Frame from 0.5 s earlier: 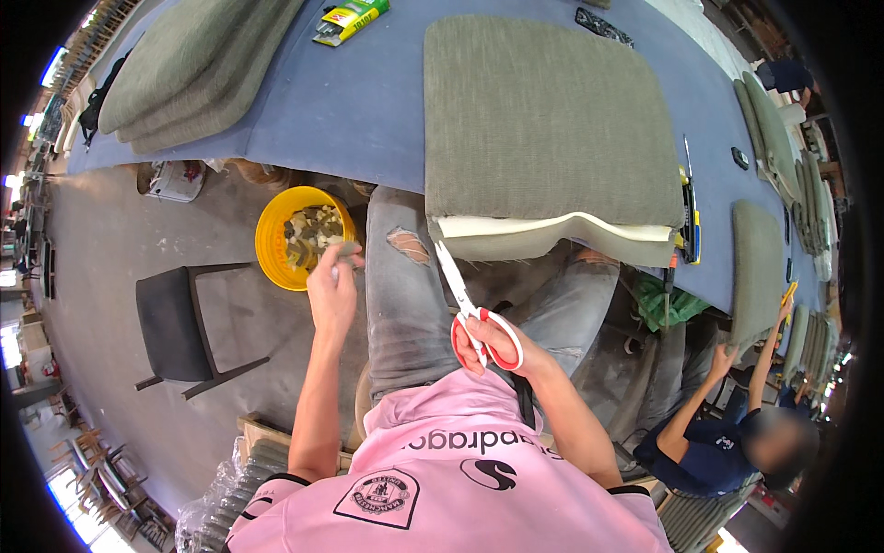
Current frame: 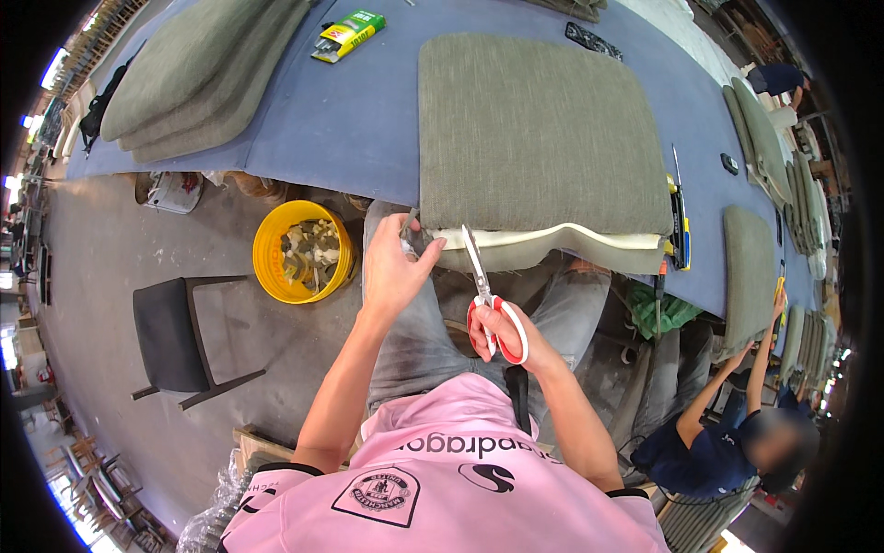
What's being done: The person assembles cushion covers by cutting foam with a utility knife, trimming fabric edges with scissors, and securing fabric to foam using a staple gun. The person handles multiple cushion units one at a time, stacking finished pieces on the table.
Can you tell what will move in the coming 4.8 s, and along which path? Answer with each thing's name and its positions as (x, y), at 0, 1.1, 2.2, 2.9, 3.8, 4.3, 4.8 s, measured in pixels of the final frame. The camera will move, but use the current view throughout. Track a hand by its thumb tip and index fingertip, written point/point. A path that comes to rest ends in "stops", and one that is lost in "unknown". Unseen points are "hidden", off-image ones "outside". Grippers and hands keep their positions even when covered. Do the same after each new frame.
grey-green fabric cushion: (541, 149) (541, 149) (541, 149) (487, 188) (491, 35) (515, 92) (545, 139)
red and white scissors: (486, 300) (456, 287) (683, 262) (706, 265) stops
left hand: (426, 234)/(412, 222) (416, 236)/(407, 225) (374, 245)/(378, 237) (116, 272)/(130, 168) (759, 183)/(785, 182) (758, 239)/(784, 219) (762, 266)/(784, 256)
right hand: (477, 307)/(481, 334) (449, 293)/(461, 325) (676, 280)/(681, 271) (699, 260)/(734, 227) (760, 215)/(790, 199) (755, 241)/(782, 241) (756, 269)/(780, 268)

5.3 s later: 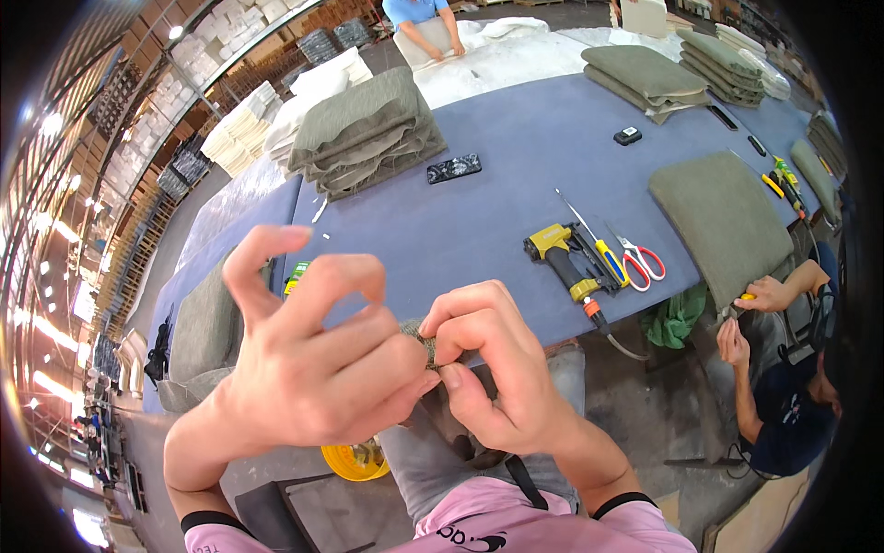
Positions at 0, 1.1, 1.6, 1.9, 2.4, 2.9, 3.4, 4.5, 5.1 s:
grey-green fabric cushion: (373, 362) (354, 331) (359, 307) (363, 307) (371, 312) (383, 311) (376, 315) (405, 365) (428, 382)
yellow and blue screwdriver: (598, 243) (585, 229) (637, 212) (589, 248) (658, 285) (511, 54) (376, 163) (620, 239) (620, 239)
yellow and black staple gun: (565, 260) (565, 260) (565, 260) (565, 260) (565, 260) (565, 260) (565, 260) (543, 245) (564, 345)
left hand: (413, 367)/(382, 360) (430, 275)/(372, 277) (426, 222)/(386, 235) (432, 225)/(399, 243) (437, 231)/(440, 252) (440, 223)/(461, 231) (441, 222)/(464, 240) (523, 328)/(510, 327) (526, 324)/(514, 326)
right hand: (446, 366)/(441, 345) (582, 241)/(605, 241) (640, 202)/(643, 193) (633, 271)/(615, 223) (820, 318)/(719, 208) (515, 64)/(488, 65) (400, 113)/(397, 112) (550, 263)/(560, 232) (566, 362)/(564, 337)

